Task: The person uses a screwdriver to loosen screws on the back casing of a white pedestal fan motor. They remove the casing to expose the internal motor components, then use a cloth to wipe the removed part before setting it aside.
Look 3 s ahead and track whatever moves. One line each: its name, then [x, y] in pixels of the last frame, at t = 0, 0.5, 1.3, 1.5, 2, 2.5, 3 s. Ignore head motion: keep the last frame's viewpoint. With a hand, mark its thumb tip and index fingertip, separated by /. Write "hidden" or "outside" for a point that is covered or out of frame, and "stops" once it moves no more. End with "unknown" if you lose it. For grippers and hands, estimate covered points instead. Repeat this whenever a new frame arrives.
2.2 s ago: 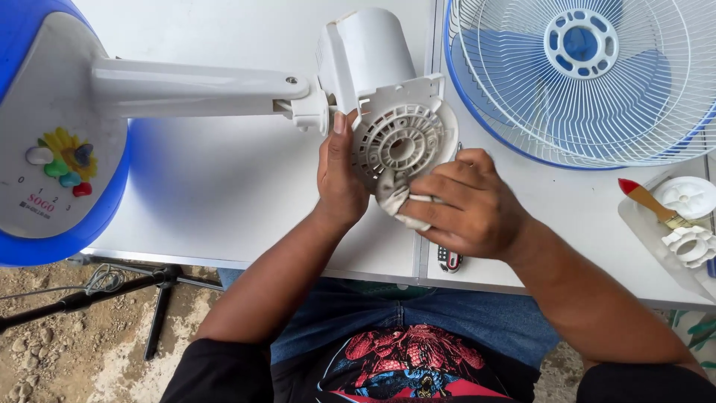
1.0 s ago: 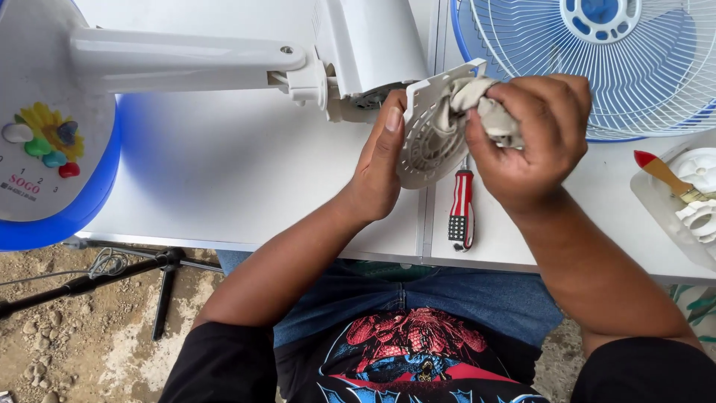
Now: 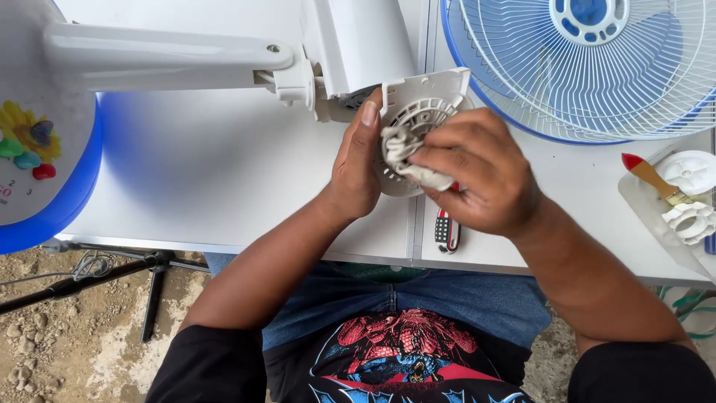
round white slotted motor cover: [421, 130] [410, 130] [401, 126] [413, 126] [414, 120] [423, 132] [459, 175]
crumpled off-white cloth: [412, 157] [437, 132] [466, 110] [396, 189] [430, 142] [470, 129] [546, 108]
left hand: [375, 104]/[420, 108] [358, 109]/[397, 105] [352, 117]/[396, 87] [357, 121]/[397, 92] [365, 121]/[407, 94] [373, 132]/[413, 117] [448, 235]/[449, 185]
right hand: [420, 155]/[431, 138] [423, 147]/[439, 136] [462, 105]/[477, 98] [394, 185]/[401, 174] [427, 153]/[433, 142] [472, 120]/[489, 123] [556, 104]/[578, 90]

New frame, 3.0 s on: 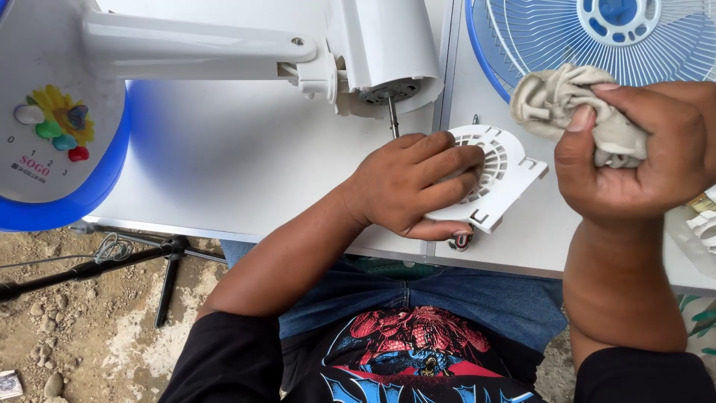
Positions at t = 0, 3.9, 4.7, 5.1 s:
white fan body with blue base: [213, 53] [177, 55] [148, 62] [166, 57]
round white slotted motor cover: [483, 174] [496, 148] stops
crumpled off-white cloth: [576, 110] [554, 173] stops
blue-handled screwdriver: hidden hidden [564, 194] [533, 176]
left hand: [469, 233]/[471, 184] [252, 68]/[269, 63] [244, 69]/[258, 76] [248, 66]/[267, 72]

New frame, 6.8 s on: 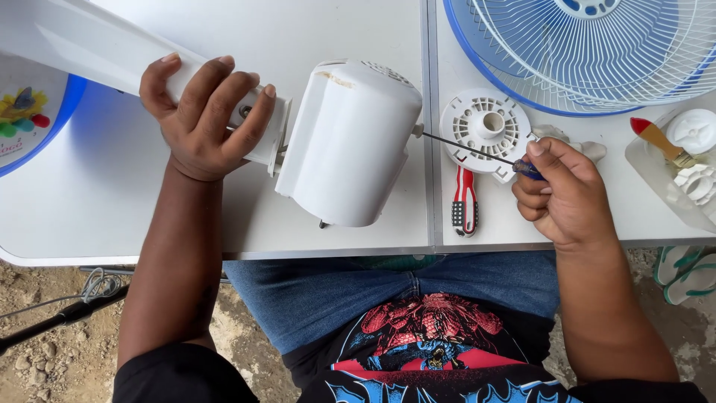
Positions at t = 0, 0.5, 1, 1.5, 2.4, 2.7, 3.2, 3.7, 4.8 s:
white fan body with blue base: [159, 76] [163, 72] [165, 71] [169, 72] [180, 73] [182, 78] [182, 78] [183, 79] [189, 81]
blue-handled screwdriver: [515, 165] [512, 173] [511, 173] [510, 168] [523, 160] [527, 168] [518, 181] [509, 178] [524, 167]
left hand: [243, 81]/[267, 92] [247, 77]/[267, 89] [246, 79]/[268, 90] [257, 84]/[273, 96] [261, 89]/[278, 101] [263, 92]/[280, 103] [262, 89]/[280, 103] [273, 93]/[283, 108] [272, 94]/[286, 107]
right hand: [536, 147]/[538, 165] [530, 170]/[539, 181] [530, 164]/[538, 181] [532, 151]/[535, 173] [532, 165]/[544, 157] [517, 175]/[545, 166] [515, 188]/[519, 175] [522, 179]/[505, 187] [511, 169]/[528, 159]

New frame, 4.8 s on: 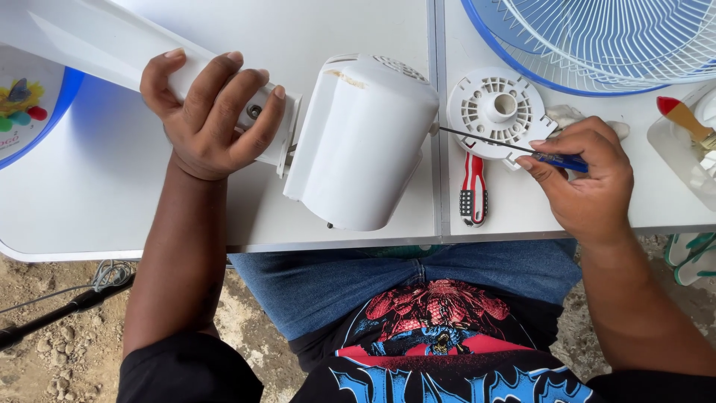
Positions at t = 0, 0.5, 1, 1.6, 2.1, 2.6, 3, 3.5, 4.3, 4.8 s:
white fan body with blue base: [168, 69] [165, 69] [151, 72] [151, 72] [154, 72] [156, 70] [160, 57] [187, 0] [50, 20] outside
blue-handled screwdriver: [535, 153] [541, 163] [551, 169] [552, 170] [551, 168] [552, 168] [542, 194] [646, 306] [520, 365] [542, 303]
left hand: [261, 80]/[276, 94] [254, 79]/[273, 93] [237, 85]/[259, 95] [238, 88]/[259, 97] [237, 86]/[261, 95] [241, 86]/[264, 94] [253, 61]/[272, 82] outside [178, 60]/[175, 55] [186, 79]/[184, 71]
right hand: [520, 155]/[539, 145] [558, 171]/[563, 158] [576, 172]/[578, 170] [588, 168]/[579, 171] [590, 162]/[581, 167] [592, 162]/[582, 171] [579, 196]/[580, 201] [650, 343]/[697, 346] [552, 397]/[545, 353] [603, 386]/[553, 328]

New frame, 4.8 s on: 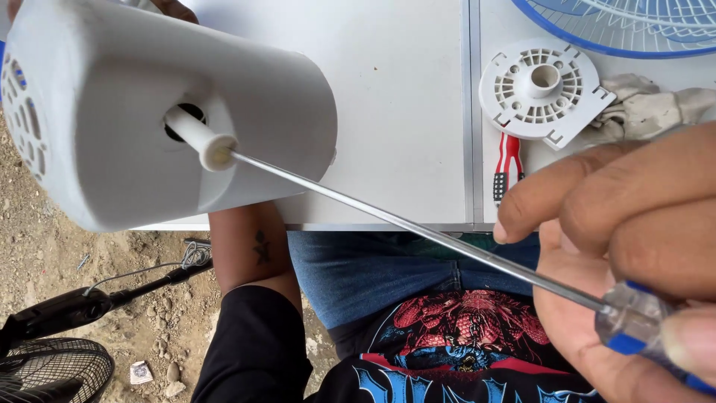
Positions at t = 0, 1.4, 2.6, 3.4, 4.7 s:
white fan body with blue base: [123, 28] [74, 21] [233, 52] [257, 61] [278, 59]
blue-handled screwdriver: [548, 284] [389, 275] [573, 125] [620, 131] [588, 137]
left hand: [237, 82]/[235, 75] [166, 106]/[169, 91] [254, 33]/[216, 13] [305, 64]/[275, 19] [305, 48]/[299, 33]
right hand: [600, 372]/[568, 316] [517, 281]/[537, 251] [617, 116]/[607, 161] [612, 144]/[673, 128] [653, 137]/[614, 154]

